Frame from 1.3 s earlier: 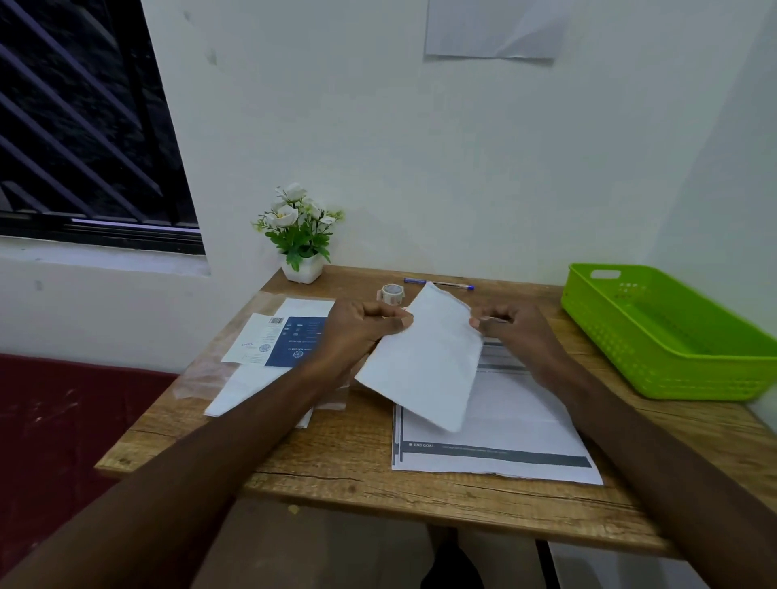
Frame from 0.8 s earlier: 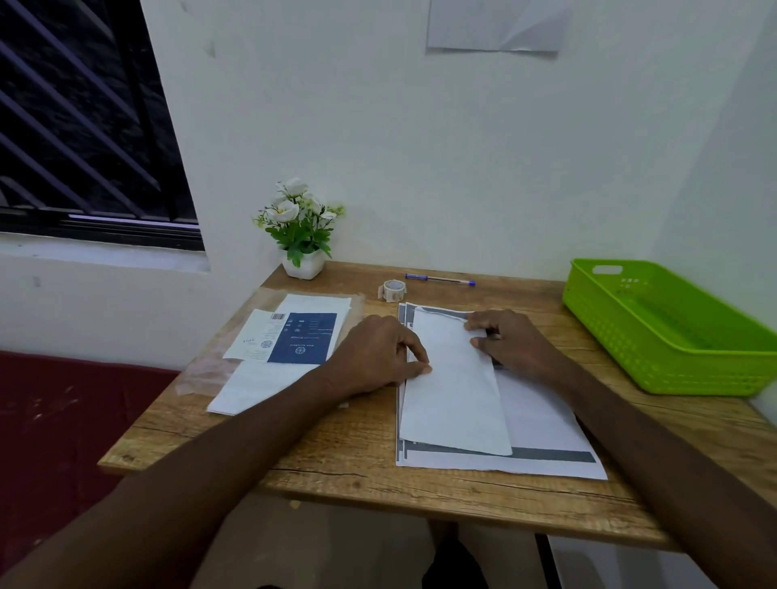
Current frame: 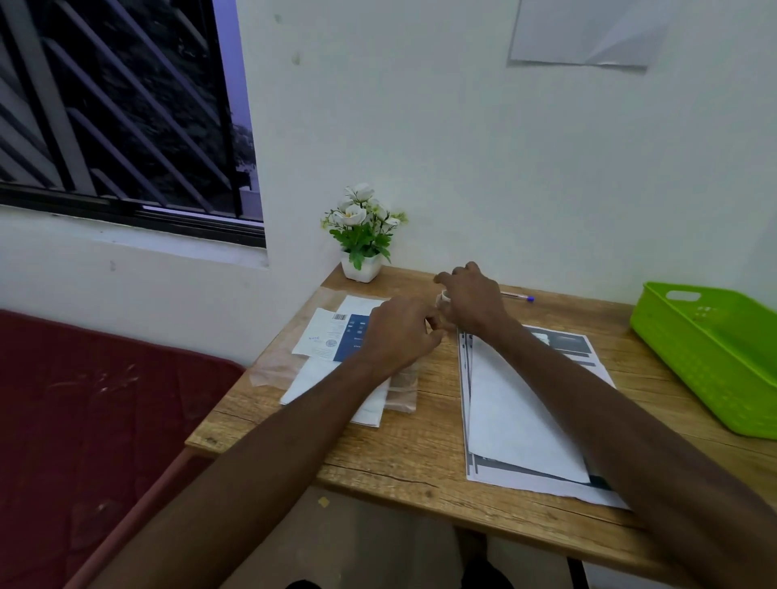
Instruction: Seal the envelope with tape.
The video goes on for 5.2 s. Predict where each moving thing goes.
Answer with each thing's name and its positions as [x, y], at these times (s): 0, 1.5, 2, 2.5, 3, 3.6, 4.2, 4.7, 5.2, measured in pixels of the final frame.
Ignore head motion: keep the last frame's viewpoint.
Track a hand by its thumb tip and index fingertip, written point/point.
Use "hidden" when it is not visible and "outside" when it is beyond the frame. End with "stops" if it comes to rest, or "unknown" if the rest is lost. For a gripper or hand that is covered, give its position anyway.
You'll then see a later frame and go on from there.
small patterned tape roll: [443, 299] [432, 316] [433, 318] [436, 318] [434, 319] [433, 323] [429, 323] [428, 317] [436, 300]
small orange piece of tape: hidden hidden hidden hidden hidden hidden [439, 327] [438, 319] [464, 296]
left hand: [446, 327]/[438, 321] [425, 324]/[424, 297] [438, 331]/[426, 308] [429, 328]/[428, 301] [437, 338]/[428, 315] [439, 345]/[437, 311] [439, 347]/[432, 315] [437, 339]/[431, 309] [435, 320]/[437, 291]
right hand: [441, 297]/[438, 280] [438, 332]/[446, 322] [441, 329]/[442, 320] [438, 332]/[441, 313] [443, 336]/[446, 321] [450, 327]/[444, 312] [443, 327]/[441, 315] [444, 313]/[446, 311] [467, 298]/[469, 296]

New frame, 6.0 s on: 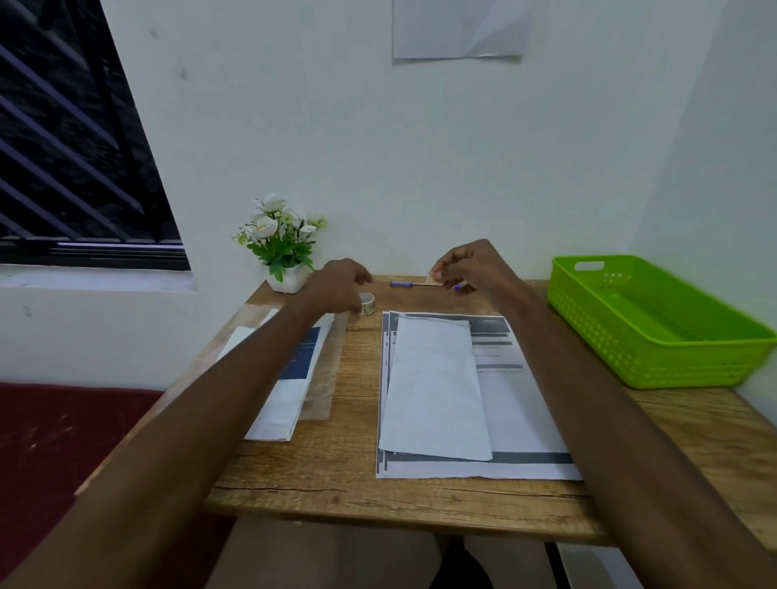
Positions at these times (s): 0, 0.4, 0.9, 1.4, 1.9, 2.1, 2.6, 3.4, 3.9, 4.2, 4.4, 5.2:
white envelope: [433, 381] [433, 381] [433, 381] [433, 381] [433, 381] [433, 381] [433, 381] [433, 381] [434, 383] [429, 382] [430, 382] [453, 344]
small orange piece of tape: [433, 278] [464, 316] [460, 326] [460, 326] [457, 328] [457, 330] [461, 332] [463, 332] [459, 331] [456, 328] [456, 327] [480, 281]
left hand: [356, 310]/[366, 282] [428, 326]/[448, 307] [430, 335]/[442, 325] [434, 335]/[445, 314] [429, 337]/[451, 328] [424, 341]/[456, 329] [425, 341]/[454, 328] [424, 346]/[453, 328] [409, 311]/[412, 302] [416, 315]/[405, 321] [416, 311]/[397, 321] [425, 306]/[424, 314]
right hand: [440, 281]/[438, 279] [476, 317]/[475, 312] [470, 327]/[462, 322] [467, 329]/[462, 325] [464, 329]/[460, 324] [463, 331]/[459, 325] [466, 329]/[470, 323] [469, 339]/[471, 327] [455, 349]/[467, 329] [457, 352]/[467, 330] [459, 346]/[467, 329] [479, 295]/[490, 289]

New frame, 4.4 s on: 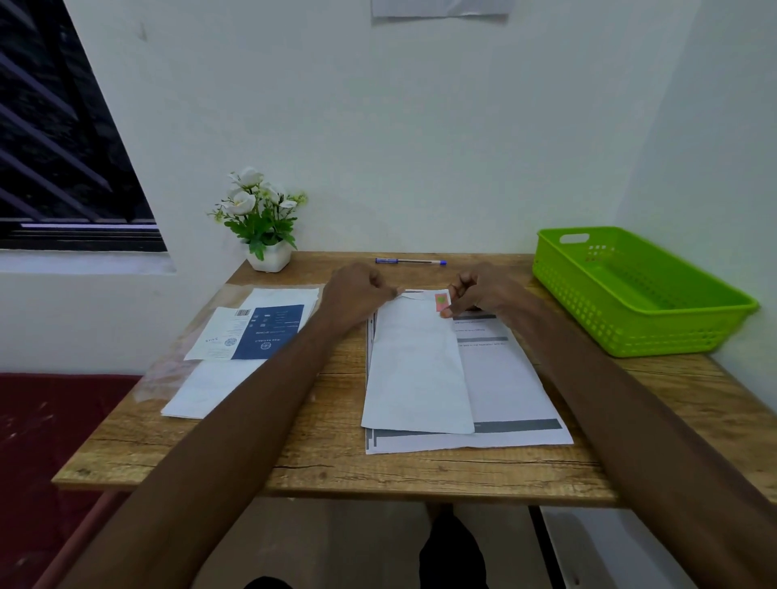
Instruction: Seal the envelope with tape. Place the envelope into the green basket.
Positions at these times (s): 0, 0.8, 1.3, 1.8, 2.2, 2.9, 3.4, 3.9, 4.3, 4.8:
white envelope: [416, 357] [439, 318] [446, 285] [570, 242] [638, 241] [628, 260] [625, 286] [614, 293] [608, 293] [605, 289]
small orange piece of tape: [442, 302] [465, 255] [456, 210] [573, 151] [639, 162] [621, 220] [608, 253] [604, 270] stops
left hand: [401, 287]/[382, 298] [410, 281]/[410, 290] [413, 259]/[412, 267] [521, 215]/[510, 221] [596, 213]/[574, 218] [613, 259]/[583, 245] [607, 284]/[593, 264] [600, 303]/[584, 290] [599, 305]/[583, 284] [619, 262]/[604, 250]
right hand: [445, 321]/[453, 303] [465, 269]/[475, 263] [466, 290]/[465, 283] [595, 253]/[601, 248] [670, 255]/[677, 251] [678, 271]/[688, 262] [672, 291]/[676, 287] [653, 299]/[660, 273] [633, 315]/[635, 312] [636, 313]/[647, 306]

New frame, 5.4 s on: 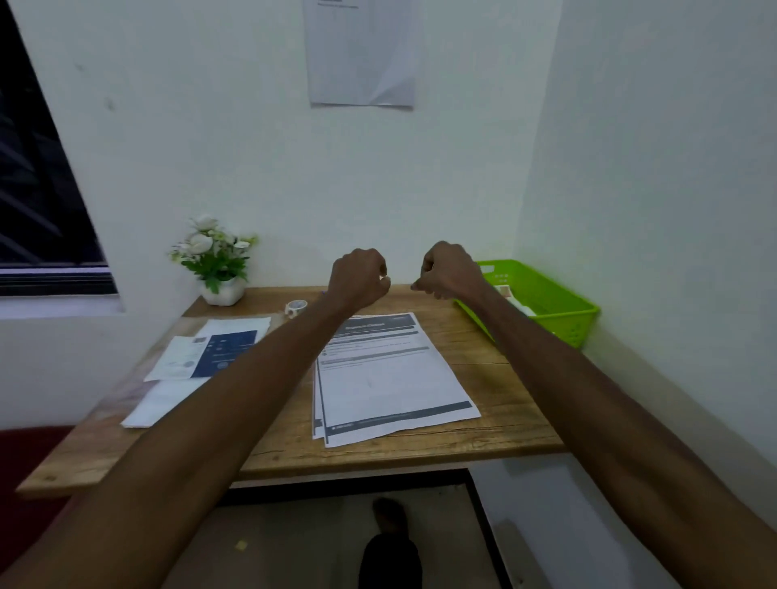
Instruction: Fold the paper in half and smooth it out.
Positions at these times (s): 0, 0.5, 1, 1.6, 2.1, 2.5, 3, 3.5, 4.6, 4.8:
printed sheet titled Organize Clothes: [381, 370] [381, 370] [381, 370] [384, 368] [378, 357] [376, 352] [379, 360] stops
left hand: [385, 278]/[381, 275] [324, 325]/[314, 319] [347, 338]/[320, 323] [330, 318]/[318, 313] [325, 297]/[326, 288] [328, 298]/[325, 296] [338, 342]/[337, 333] [350, 340]/[346, 331] [348, 346]/[335, 315] [348, 347]/[336, 324]
right hand: [417, 291]/[429, 287] [381, 334]/[398, 322] [378, 337]/[399, 330] [388, 324]/[411, 309] [401, 319]/[415, 297] [404, 316]/[413, 313] [381, 343]/[385, 331] [369, 340]/[373, 328] [393, 343]/[398, 322] [395, 345]/[400, 323]

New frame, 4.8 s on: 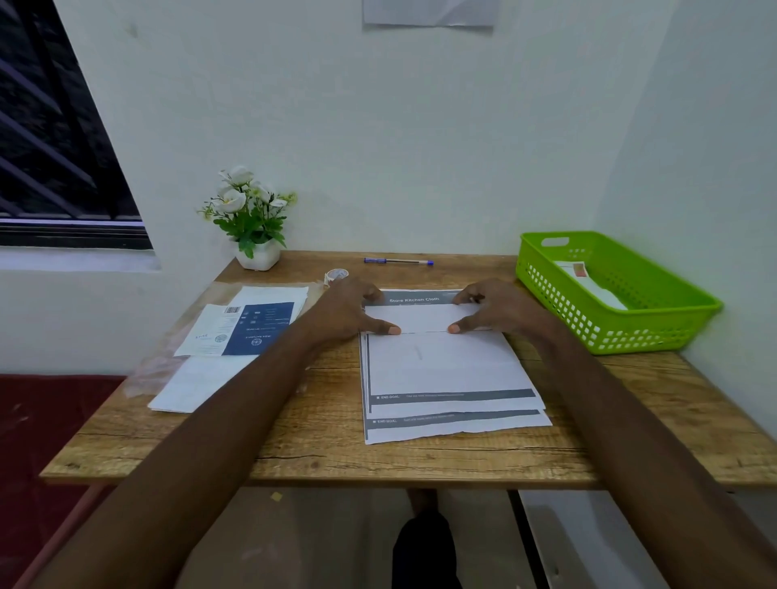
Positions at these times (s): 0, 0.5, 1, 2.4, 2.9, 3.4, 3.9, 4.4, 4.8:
printed sheet titled Organize Clothes: [438, 350] [439, 352] [441, 355] [432, 337] [431, 340] [416, 348] [429, 340] stops
left hand: [397, 329]/[382, 300] [396, 332]/[385, 309] [397, 333]/[383, 307] [390, 316]/[395, 305] [403, 322]/[402, 314] [403, 330]/[402, 312] [398, 337]/[382, 298] [391, 336]/[378, 309] [387, 338]/[380, 303]
right hand: [450, 330]/[455, 302] [449, 332]/[460, 307] [448, 333]/[466, 312] [448, 323]/[449, 315] [431, 331]/[436, 320] [408, 334]/[420, 303] [448, 335]/[456, 297] [472, 335]/[465, 306] [474, 342]/[473, 312]

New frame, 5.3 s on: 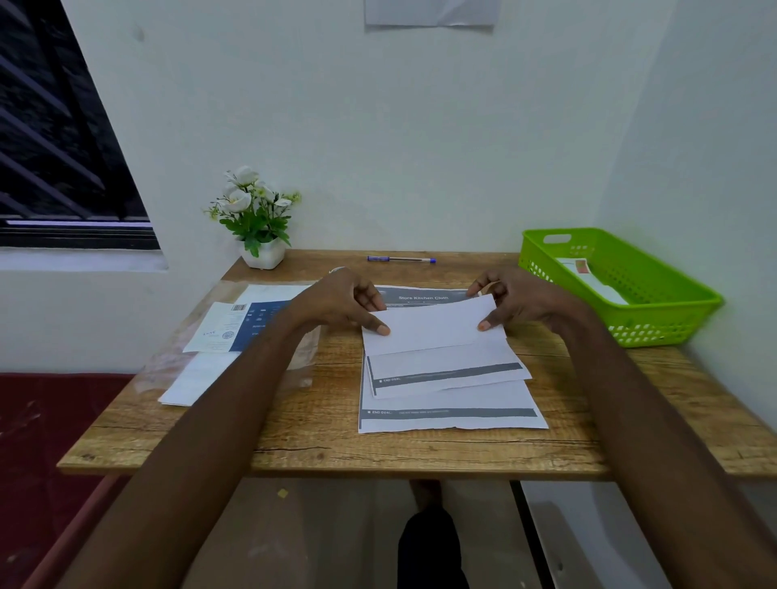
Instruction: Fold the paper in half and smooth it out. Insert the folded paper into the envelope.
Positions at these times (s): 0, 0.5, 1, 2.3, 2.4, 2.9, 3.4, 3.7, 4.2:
printed sheet titled Organize Clothes: [438, 344] [428, 310] [425, 310] [415, 319] [416, 319] [422, 317] [407, 320] [424, 325] [424, 325]
left hand: [384, 330]/[380, 310] [378, 286]/[373, 273] [375, 296]/[379, 285] [409, 331]/[399, 299] [410, 331]/[397, 297] [409, 330]/[380, 298] [379, 340]/[365, 309] [235, 389]/[242, 354] [211, 410]/[227, 392]
right hand: [482, 329]/[475, 300] [483, 291]/[488, 281] [465, 308]/[471, 301] [407, 334]/[429, 297] [410, 333]/[434, 296] [424, 330]/[455, 293] [401, 339]/[425, 291] [307, 389]/[316, 336] [233, 406]/[238, 379]

